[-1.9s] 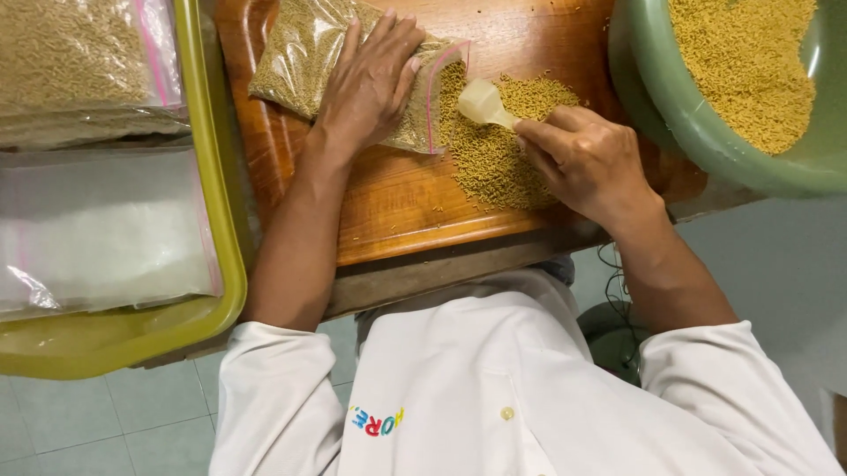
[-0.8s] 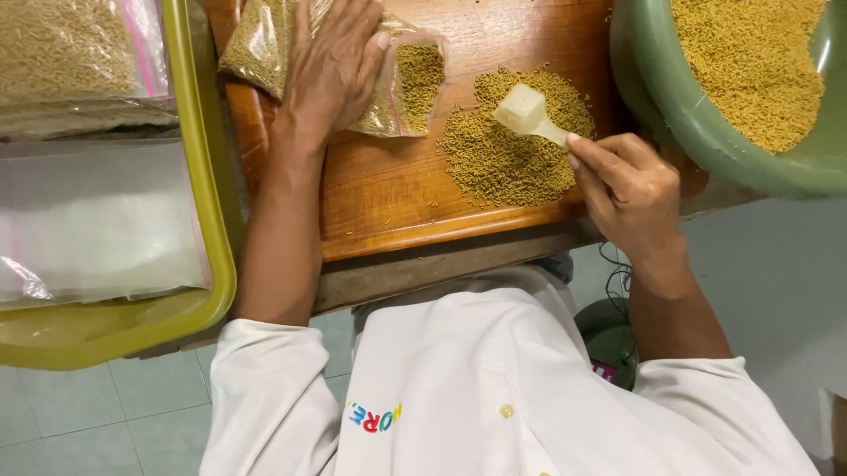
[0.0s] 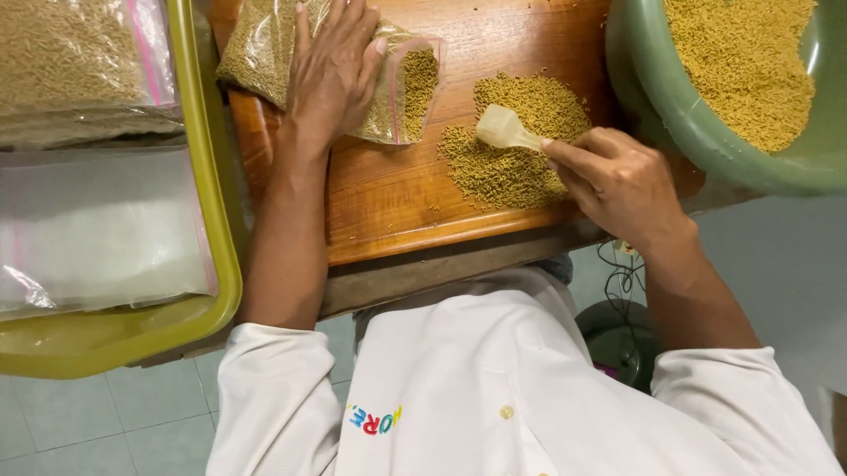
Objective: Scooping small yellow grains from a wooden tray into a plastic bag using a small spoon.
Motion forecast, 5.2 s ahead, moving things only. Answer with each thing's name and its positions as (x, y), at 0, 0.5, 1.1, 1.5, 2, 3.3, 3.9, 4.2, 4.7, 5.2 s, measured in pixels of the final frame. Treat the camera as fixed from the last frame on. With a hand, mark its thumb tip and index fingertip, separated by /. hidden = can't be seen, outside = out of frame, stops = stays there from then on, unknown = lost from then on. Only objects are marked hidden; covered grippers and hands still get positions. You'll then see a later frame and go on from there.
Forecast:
small translucent plastic scoop: (506, 131) (491, 118) (520, 148) (498, 71) (470, 100) (530, 132) (524, 134) (520, 130) (522, 135) (525, 139)
left hand: (380, 47)/(378, 12) (386, 44)/(380, 10) (384, 42)/(381, 11) (384, 43)/(381, 12) (382, 43)/(380, 12) (381, 87)/(341, 34) (379, 64)/(361, 13) (402, 42)/(385, 3) (394, 51)/(385, 7) (349, 23)/outside
right hand: (550, 163)/(545, 145) (539, 145)/(532, 131) (575, 179)/(564, 161) (538, 106)/(535, 91) (508, 131)/(503, 119) (577, 170)/(571, 149) (573, 171)/(567, 150) (569, 165)/(565, 145) (571, 169)/(567, 147) (573, 171)/(568, 152)

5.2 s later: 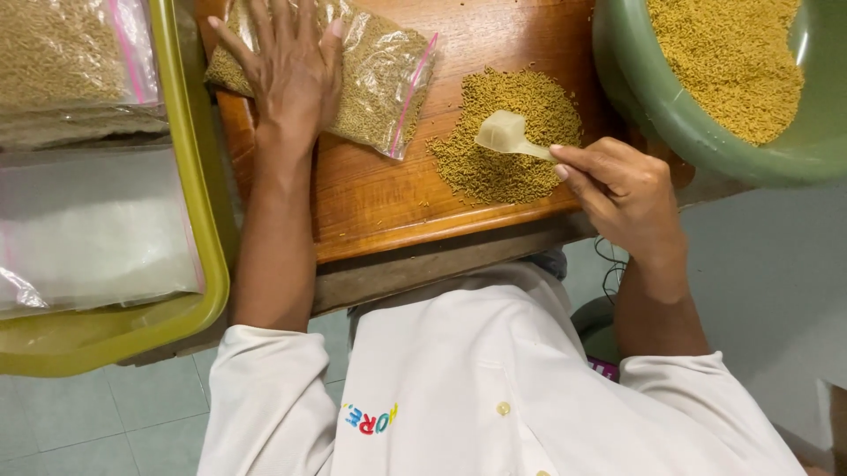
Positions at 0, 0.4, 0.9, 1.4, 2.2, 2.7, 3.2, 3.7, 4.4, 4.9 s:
small translucent plastic scoop: (508, 136) (507, 136) (509, 136) (507, 135) (497, 134) (487, 101) (470, 78) (471, 74) (472, 47) (461, 71)
small zip bag of yellow grains: (326, 73) (325, 74) (326, 72) (327, 74) (323, 68) (320, 67) (322, 61) (322, 48) (322, 52) (323, 66)
left hand: (333, 23)/outside (323, 28)/outside (335, 29)/outside (379, 49)/(371, 11) (364, 58)/(388, 11) (367, 57)/(388, 38) (386, 52)/(394, 27) (363, 101)/(326, 43) (404, 43)/outside (387, 53)/(398, 36)
right hand: (557, 168)/(551, 149) (555, 168)/(551, 149) (557, 169)/(554, 150) (556, 167)/(552, 147) (547, 164)/(542, 145) (534, 133)/(530, 115) (512, 109)/(507, 91) (518, 102)/(512, 83) (516, 78)/(512, 65) (502, 101)/(500, 85)

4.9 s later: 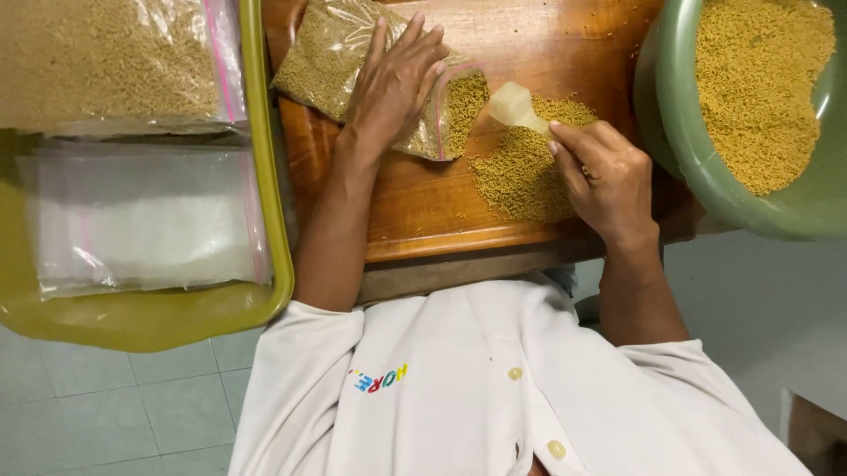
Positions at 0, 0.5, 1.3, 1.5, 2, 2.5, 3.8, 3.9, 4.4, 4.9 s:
small translucent plastic scoop: (516, 108) (495, 95) (511, 106) (497, 115) (508, 127) (497, 132) (528, 90) (531, 74) (503, 107) (512, 139)
right hand: (552, 139)/(551, 125) (531, 127)/(527, 113) (550, 136)/(547, 125) (534, 146)/(532, 133) (547, 154)/(545, 142) (537, 153)/(534, 145) (563, 123)/(564, 112) (559, 111)/(561, 95) (530, 153)/(530, 137) (545, 175)/(542, 163)

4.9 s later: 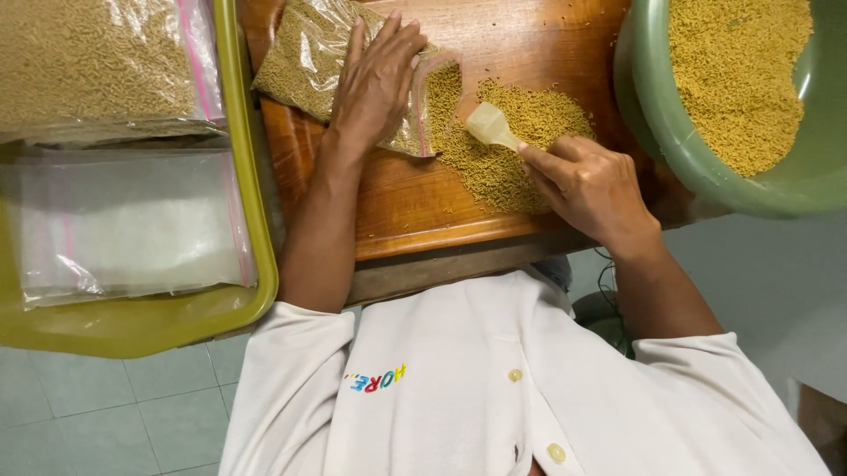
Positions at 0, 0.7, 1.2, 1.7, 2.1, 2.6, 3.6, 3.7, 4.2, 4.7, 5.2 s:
small translucent plastic scoop: (492, 128) (526, 87) (505, 108) (515, 99) (482, 101) (475, 109) (512, 158) (532, 157) (441, 179) (497, 151) (506, 136)
right hand: (526, 163)/(523, 150) (557, 128)/(556, 113) (534, 145)/(531, 137) (546, 138)/(545, 122) (516, 136)/(514, 122) (506, 150)/(504, 137) (557, 185)/(549, 172) (575, 189)/(568, 173) (489, 198)/(476, 187) (540, 175)/(534, 163) (548, 168)/(544, 153)

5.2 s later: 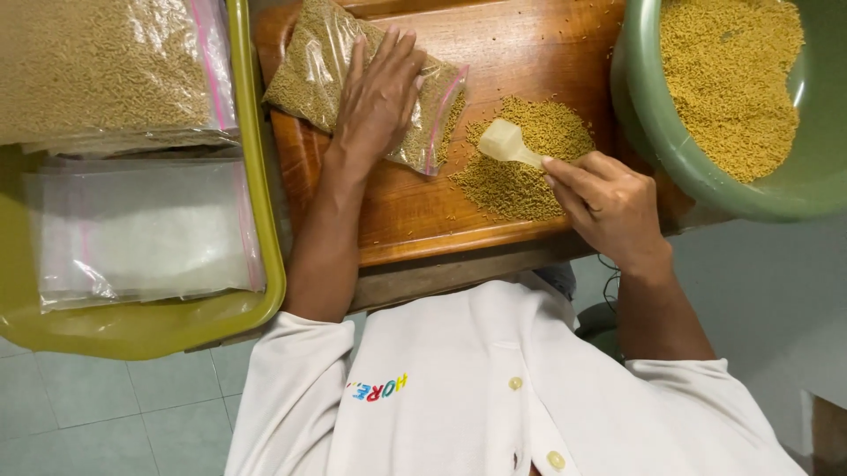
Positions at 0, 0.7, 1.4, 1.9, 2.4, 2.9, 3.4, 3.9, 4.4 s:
small translucent plastic scoop: (507, 144) (518, 125) (471, 92) (473, 91) (482, 104) (462, 112) (476, 121) (462, 129) (476, 130)
left hand: (415, 79)/(425, 53) (425, 89)/(425, 45) (417, 91)/(421, 46) stops
right hand: (548, 175)/(544, 161) (555, 156)/(553, 143) (506, 124)/(502, 112) (507, 119)/(505, 109) (516, 130)/(514, 123) (502, 139)/(496, 124) (515, 142)/(513, 130) (503, 151)/(497, 137) (518, 146)/(514, 135)

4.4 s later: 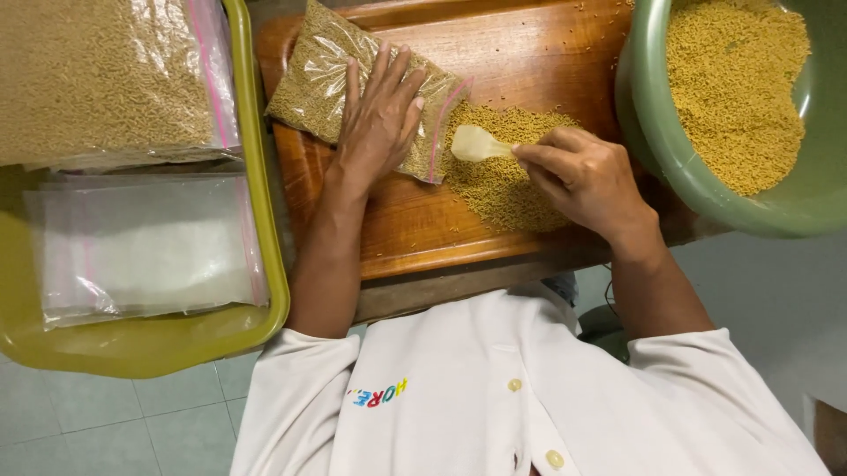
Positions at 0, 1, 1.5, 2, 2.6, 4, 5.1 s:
small translucent plastic scoop: (479, 145) (505, 94) (484, 132) (514, 156) (524, 89) (495, 131) (522, 180)
right hand: (521, 161)/(517, 151) (533, 125)/(531, 112) (512, 170)/(512, 156) (550, 188)/(545, 177) (550, 124)/(551, 111) (528, 162)/(525, 150) (563, 211)/(558, 197)

